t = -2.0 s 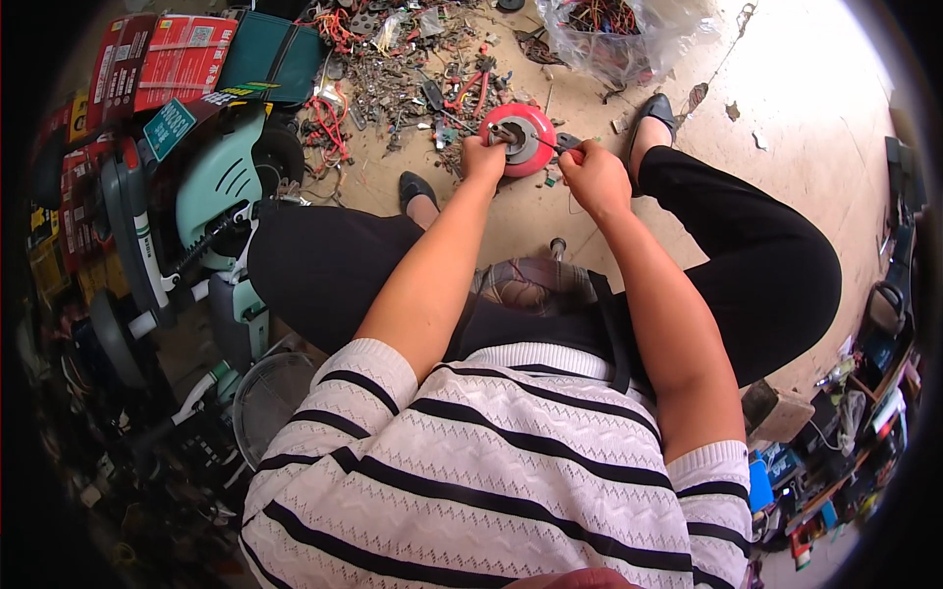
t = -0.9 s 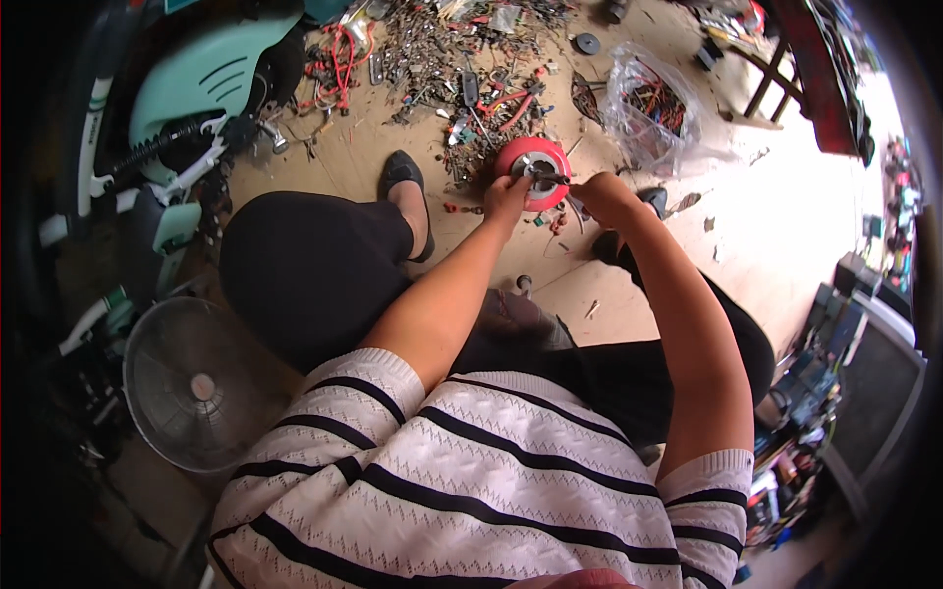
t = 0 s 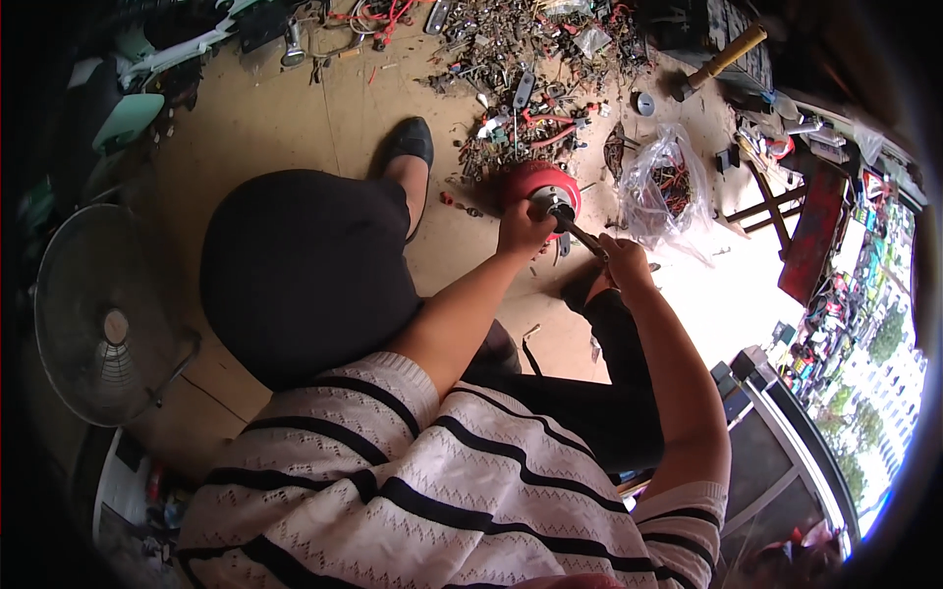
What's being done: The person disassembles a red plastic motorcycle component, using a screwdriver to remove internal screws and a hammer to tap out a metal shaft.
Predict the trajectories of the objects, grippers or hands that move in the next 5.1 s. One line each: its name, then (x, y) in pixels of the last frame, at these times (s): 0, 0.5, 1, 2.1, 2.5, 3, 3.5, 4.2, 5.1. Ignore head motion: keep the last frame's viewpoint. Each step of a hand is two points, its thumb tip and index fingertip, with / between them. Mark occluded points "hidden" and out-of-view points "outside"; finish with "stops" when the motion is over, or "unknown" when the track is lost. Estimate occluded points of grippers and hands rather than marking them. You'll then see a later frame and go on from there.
left hand: (554, 220)/(541, 218) (550, 216)/(541, 213) (557, 216)/(544, 216) (551, 215)/(543, 211) (529, 208)/(533, 219) (549, 234)/(543, 228) (538, 218)/(539, 238) (543, 202)/(541, 207) (544, 209)/(542, 223)

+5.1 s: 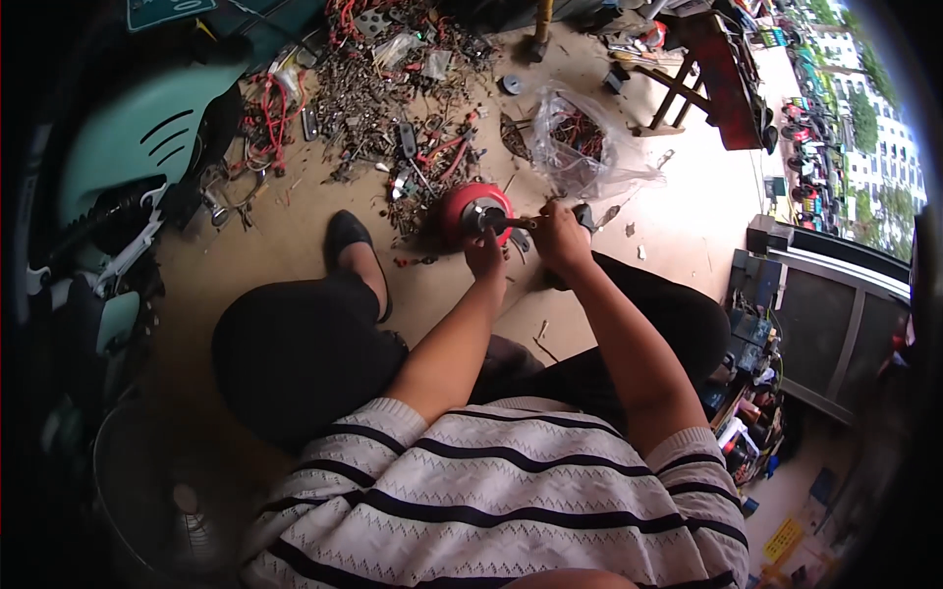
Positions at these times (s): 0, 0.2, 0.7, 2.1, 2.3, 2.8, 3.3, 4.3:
metal shaft with gray flange: (495, 221) (494, 222) (491, 220) (476, 232) (481, 232) (485, 234) (493, 234) (503, 230)
small dark screwdriver: hidden hidden hidden (515, 208) (506, 210) (498, 211) (485, 210) (495, 211)
left hand: (485, 223)/(491, 236) (486, 225)/(493, 234) (488, 221)/(490, 231) (467, 231)/(462, 219) (474, 228)/(466, 219) (475, 236)/(466, 224) (484, 241)/(469, 236) (498, 238)/(486, 246)
right hand: (530, 221)/(544, 217) (524, 216)/(543, 210) (531, 222)/(541, 220) (531, 213)/(537, 206) (523, 213)/(529, 207) (516, 211)/(523, 206) (493, 227)/(489, 227) (506, 208)/(522, 208)

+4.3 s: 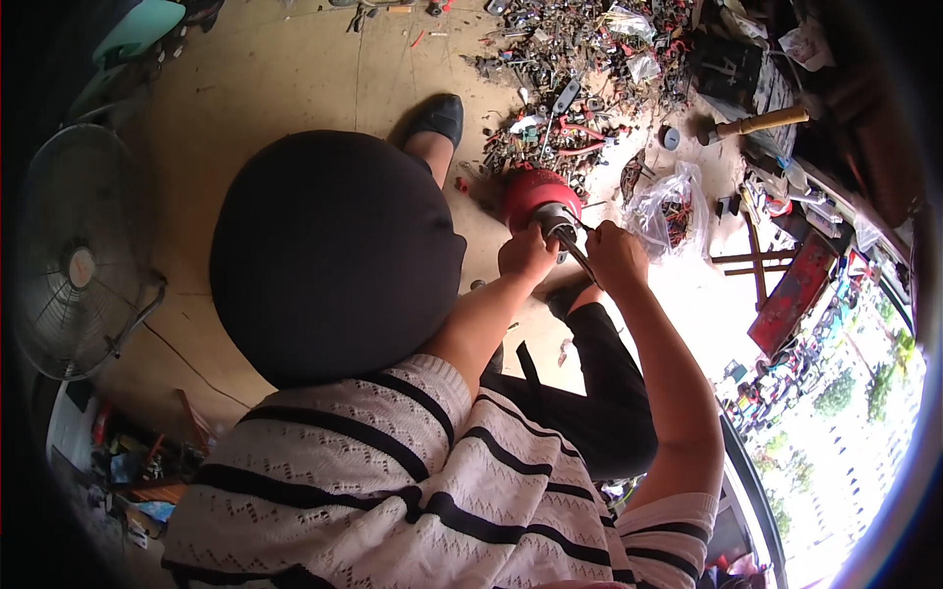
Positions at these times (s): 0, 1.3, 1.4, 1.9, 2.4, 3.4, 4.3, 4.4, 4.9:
right hand: (594, 232)/(601, 242) (586, 235)/(587, 240) (591, 230)/(588, 241) (594, 231)/(595, 235) (611, 240)/(615, 232) (597, 236)/(603, 229) (601, 235)/(607, 232) (600, 239)/(606, 236) (592, 240)/(600, 234)

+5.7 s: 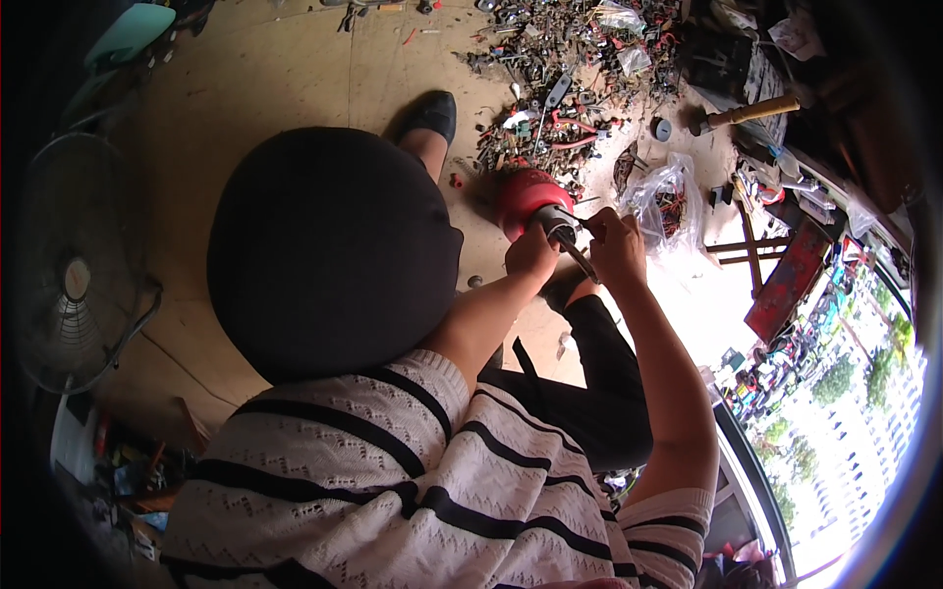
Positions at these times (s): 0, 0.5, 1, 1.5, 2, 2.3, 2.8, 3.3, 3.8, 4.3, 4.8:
red round housing: (533, 199) (534, 200) (535, 202) (535, 201) (533, 209) (535, 208) (538, 205) (530, 216) (548, 238) (641, 275) (639, 273)
metal shaft with gray flange: (561, 236) (559, 234) (558, 237) (555, 241) (548, 248) (547, 245) (549, 246) (549, 261) (571, 288) (620, 349) (611, 339)
small dark screwdriver: (575, 218) (576, 219) (572, 218) (578, 231) (576, 275) hidden hidden hidden hidden hidden hidden
left hand: (557, 240)/(539, 233) (556, 238)/(537, 231) (552, 238)/(535, 235) (547, 245)/(531, 234) (540, 249)/(526, 242) (537, 243)/(525, 238) (527, 214)/(517, 182) (525, 210)/(516, 189) (560, 233)/(526, 191) (628, 304)/(630, 248) (624, 300)/(635, 246)
right hand: (592, 231)/(603, 222) (594, 228)/(602, 221) (587, 225)/(597, 226) (589, 248)/(596, 238) (564, 290)/(569, 286) (538, 260)/(558, 258) (527, 239)/(570, 227) (529, 260)/(565, 245) (557, 289)/(581, 275) (611, 353)/(633, 339) (620, 347)/(615, 323)

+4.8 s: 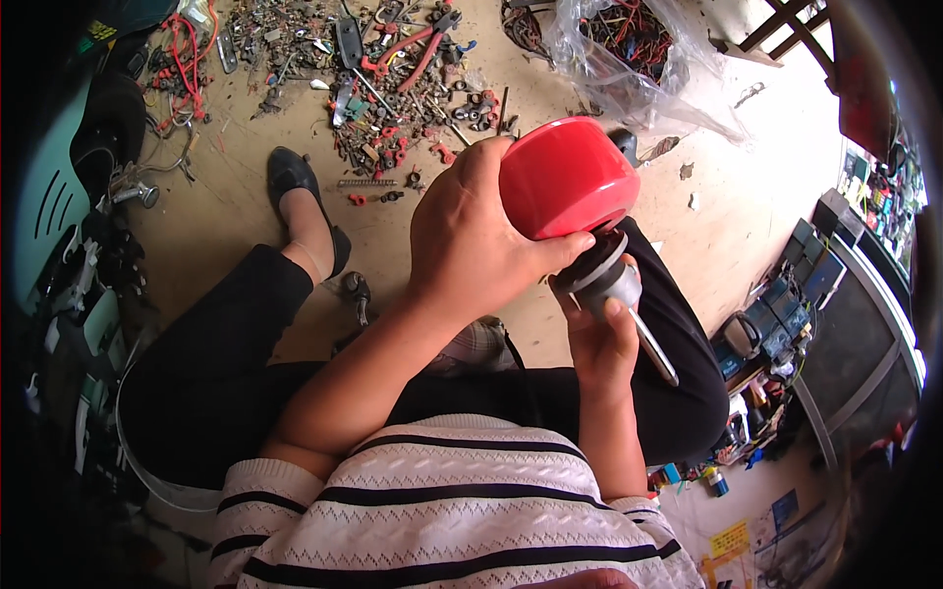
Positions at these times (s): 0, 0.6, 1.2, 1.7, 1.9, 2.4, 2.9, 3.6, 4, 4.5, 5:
red round housing: (569, 181) (563, 167) (519, 185) (522, 194) (516, 198) (510, 215) (528, 177) (545, 170) (538, 182) (551, 161) (547, 161)
metal shaft with gray flange: (610, 289) (607, 276) (587, 268) (572, 276) (567, 277) (557, 279) (578, 279) (585, 281) (582, 275) (596, 273) (596, 263)
left hand: (573, 237)/(522, 150) (569, 224)/(517, 135) (528, 195)/(490, 153) (507, 191)/(483, 159) (492, 187)/(475, 166) (489, 193)/(474, 186) (532, 200)/(486, 147) (538, 206)/(500, 139) (539, 213)/(491, 153) (559, 214)/(506, 139) (551, 213)/(497, 137)
right hand: (617, 304)/(619, 252) (609, 293)/(619, 240) (579, 282)/(597, 238) (554, 290)/(593, 250) (539, 294)/(587, 250) (527, 296)/(582, 247) (557, 297)/(600, 251) (569, 300)/(608, 251) (560, 293)/(606, 252) (599, 290)/(609, 246) (584, 280)/(616, 240)

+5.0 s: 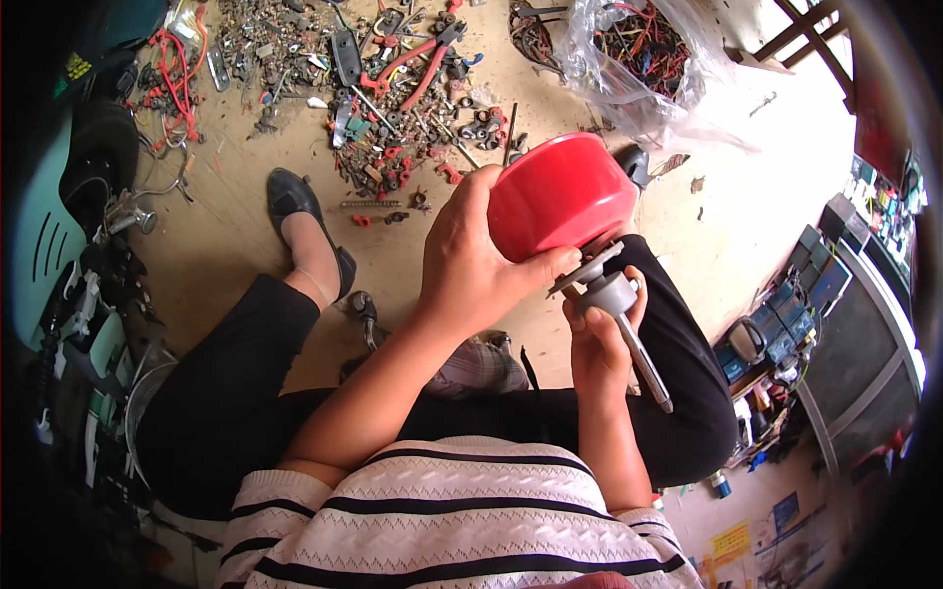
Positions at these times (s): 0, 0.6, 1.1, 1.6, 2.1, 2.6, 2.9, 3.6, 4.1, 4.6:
red round housing: (561, 199) (556, 209) (526, 216) (479, 210) (460, 202) (477, 213) (501, 231) (510, 234) (517, 235) (519, 239)
metal shaft with gray flange: (607, 296) (603, 292) (583, 292) (530, 237) (483, 236) (503, 276) (518, 273) (508, 265) (511, 283) (513, 278)
left hand: (564, 253)/(508, 171) (560, 261)/(499, 184) (517, 262)/(463, 204) (420, 164)/(433, 170) (475, 158)/(449, 130) (495, 193)/(458, 175) (516, 227)/(482, 209) (505, 207)/(492, 204) (513, 202)/(503, 204) (511, 205)/(500, 207)
right hand: (595, 317)/(627, 270) (574, 308)/(631, 267) (558, 308)/(609, 263) (510, 256)/(547, 201) (495, 251)/(459, 239) (534, 289)/(499, 274) (495, 290)/(538, 254) (495, 290)/(515, 269) (487, 296)/(495, 280) (499, 299)/(513, 272)

